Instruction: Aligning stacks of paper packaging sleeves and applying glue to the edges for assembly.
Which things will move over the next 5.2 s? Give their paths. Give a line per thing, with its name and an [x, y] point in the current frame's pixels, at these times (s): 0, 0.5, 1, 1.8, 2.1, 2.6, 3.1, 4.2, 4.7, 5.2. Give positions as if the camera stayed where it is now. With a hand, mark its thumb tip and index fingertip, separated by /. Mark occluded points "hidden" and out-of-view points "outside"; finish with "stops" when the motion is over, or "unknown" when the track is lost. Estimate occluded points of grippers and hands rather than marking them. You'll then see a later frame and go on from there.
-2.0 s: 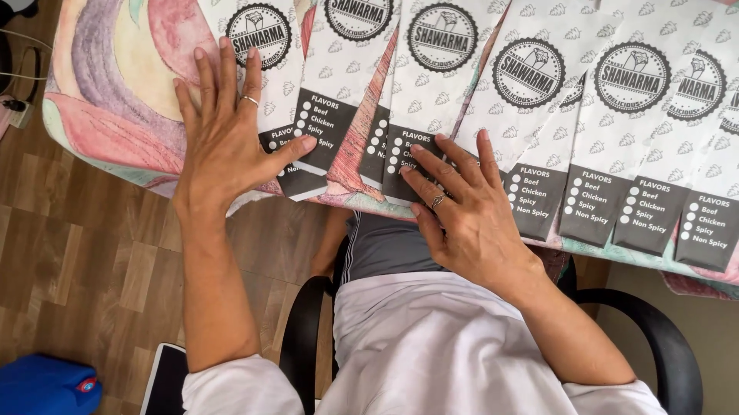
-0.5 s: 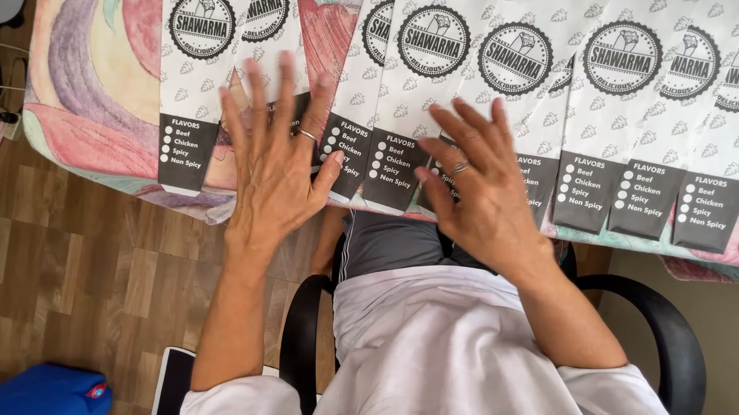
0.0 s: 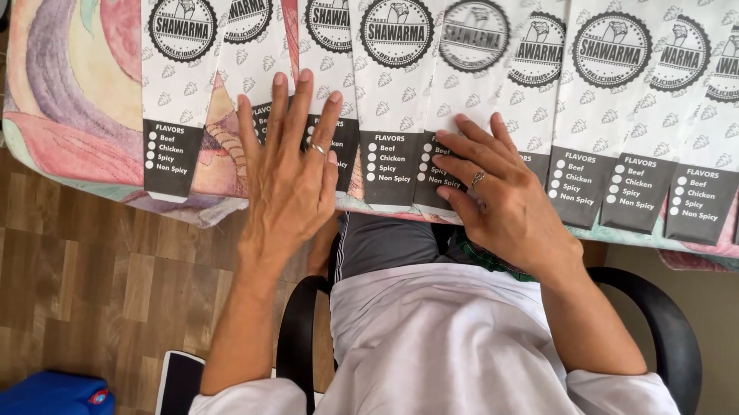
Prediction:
left hand: [332, 152]/[334, 94] [439, 209]/[439, 199] [443, 214]/[440, 210] [426, 196]/[445, 198] [386, 207]/[383, 195] [376, 205]/[378, 197] [376, 189]/[380, 186] [308, 203]/[291, 178] [308, 196]/[306, 199] [310, 186]/[310, 182]
right hand: [439, 187]/[433, 159] [451, 223]/[459, 206] [464, 220]/[473, 217] [479, 210]/[462, 205] [472, 206]/[449, 203] [400, 213]/[402, 207] [400, 196]/[400, 194] [322, 209]/[327, 190] [330, 201]/[334, 204] [331, 192]/[330, 184]

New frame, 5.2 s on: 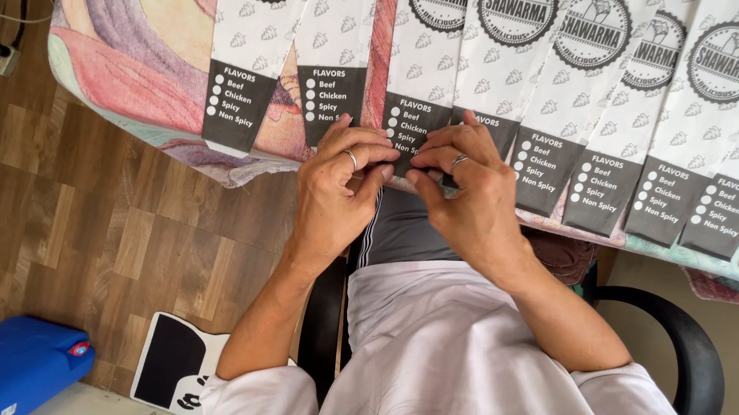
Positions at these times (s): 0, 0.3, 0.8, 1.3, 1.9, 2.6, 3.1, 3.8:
shawarma paper sleeve: [252, 32] [252, 32] [252, 32] [252, 32] [252, 32] [252, 32] [278, 23] [290, 20]
shawarma paper sleeve: [335, 33] [335, 33] [352, 35] [346, 37] stops
left hand: [391, 160]/[395, 156] [372, 160]/[399, 155] [366, 163]/[358, 139] [336, 164]/[333, 148] [320, 154]/[318, 150] [306, 142]/[320, 135] [280, 116]/[274, 90] [257, 144]/[256, 136]
right hand: [410, 170]/[413, 161] [425, 175]/[415, 164] [422, 174]/[413, 167] [342, 170]/[351, 147] [338, 162]/[346, 162] [360, 155]/[352, 154] [351, 154]/[342, 147] [271, 154]/[279, 145]

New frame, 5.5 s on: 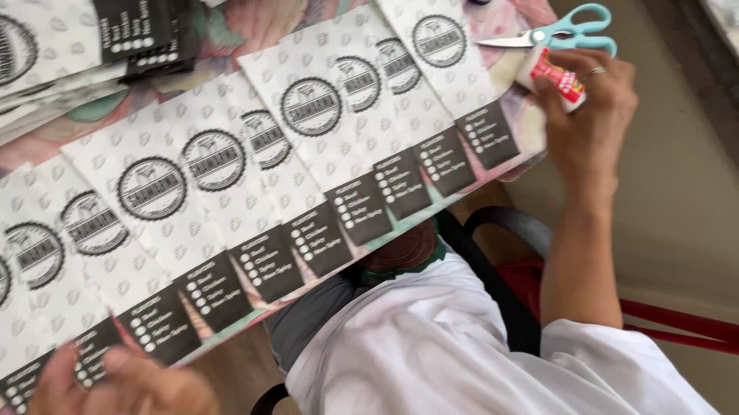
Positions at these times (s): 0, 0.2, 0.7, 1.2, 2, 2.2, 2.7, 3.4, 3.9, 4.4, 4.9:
white glue bottle with red nozzle: [553, 78] [556, 76] [605, 91] [560, 137] [548, 143] [565, 138] [569, 138] [550, 142] [571, 140] [494, 160] [486, 165]
right hand: [530, 86]/[539, 64] [557, 95]/[580, 59] [573, 116]/[630, 64] [532, 153]/[579, 132] [521, 154]/[573, 144] [538, 149]/[594, 141] [541, 149]/[597, 142] [525, 152]/[579, 146] [589, 155]/[595, 135] [486, 176]/[511, 159] [484, 181]/[512, 163]

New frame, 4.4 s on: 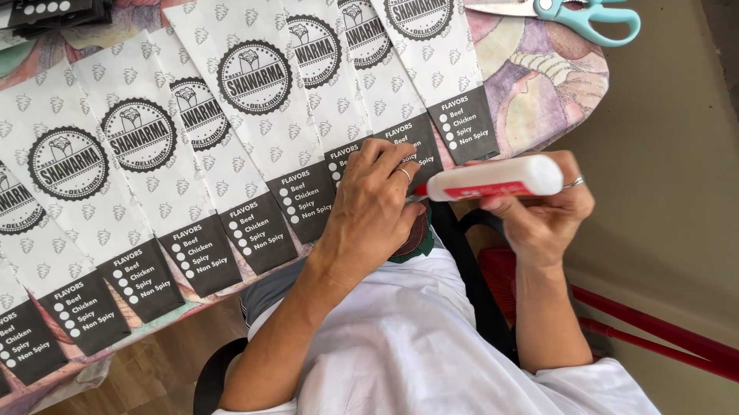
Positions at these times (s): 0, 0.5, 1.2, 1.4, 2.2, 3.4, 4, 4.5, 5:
white glue bottle with red nozzle: [493, 181] [484, 186] [488, 180] [531, 170] [512, 174] [447, 190] [434, 193] [430, 193] [445, 184]
left hand: [419, 203]/[417, 167] [421, 205]/[415, 166] [398, 175]/[416, 167] [394, 173]/[416, 163] [360, 197]/[356, 186] [379, 219]/[361, 193] [353, 200]/[364, 197] [340, 201]/[362, 192] [310, 217]/[310, 213]
right hand: [483, 199]/[513, 178] [481, 205]/[513, 182] [478, 194]/[513, 175] [529, 184]/[563, 173] [522, 193]/[547, 176] [443, 210]/[477, 195] [430, 214]/[461, 182] [430, 214]/[464, 196] [452, 205]/[486, 181]

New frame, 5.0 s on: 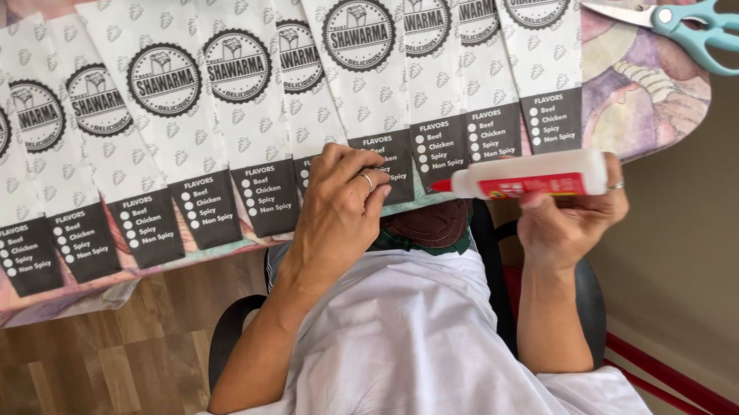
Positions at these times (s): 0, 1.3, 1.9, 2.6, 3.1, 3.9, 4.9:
white glue bottle with red nozzle: [528, 176] [511, 185] [493, 192] [458, 186] [405, 203] [383, 206] [449, 197]
left hand: [386, 182]/[388, 177] [386, 195]/[384, 179] [361, 188]/[383, 177] [326, 201]/[322, 188] [331, 231]/[323, 189] [333, 234]/[322, 191] [296, 205]/[301, 197]
right hand: [533, 198]/[571, 181] [508, 204]/[538, 206] [486, 206]/[522, 203] [462, 202]/[510, 198] [398, 227]/[435, 208] [385, 225]/[416, 205] [459, 211]/[496, 206]

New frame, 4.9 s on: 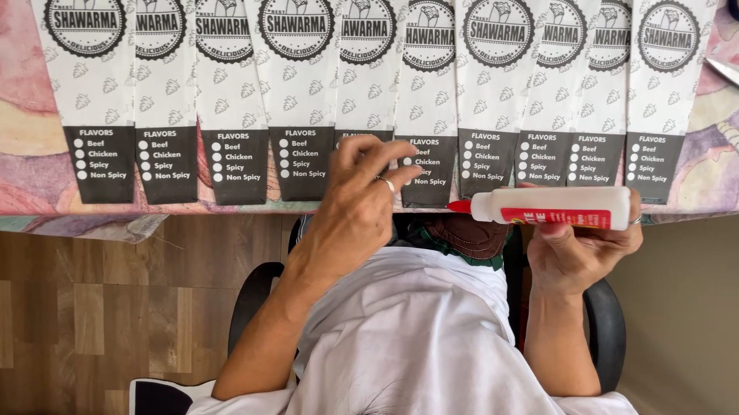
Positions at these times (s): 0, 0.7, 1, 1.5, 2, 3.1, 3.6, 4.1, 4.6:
white glue bottle with red nozzle: [547, 207] [404, 191] [464, 187] [418, 190] [481, 184] [394, 173] [361, 178] [354, 173] [266, 173]
left hand: [401, 178]/[409, 171] [349, 212]/[356, 175] [359, 205]/[356, 175] [326, 188]/[356, 171] [301, 182]/[322, 165] [286, 195]/[288, 179] [264, 193]/[287, 180] [225, 189]/[222, 181] [216, 224]/[220, 187]
right hand: [553, 223]/[601, 226] [397, 216]/[434, 187] [459, 205]/[495, 196] [414, 213]/[453, 191] [483, 205]/[533, 205] [389, 196]/[427, 183] [355, 196]/[394, 173] [347, 198]/[392, 177] [262, 196]/[296, 177]

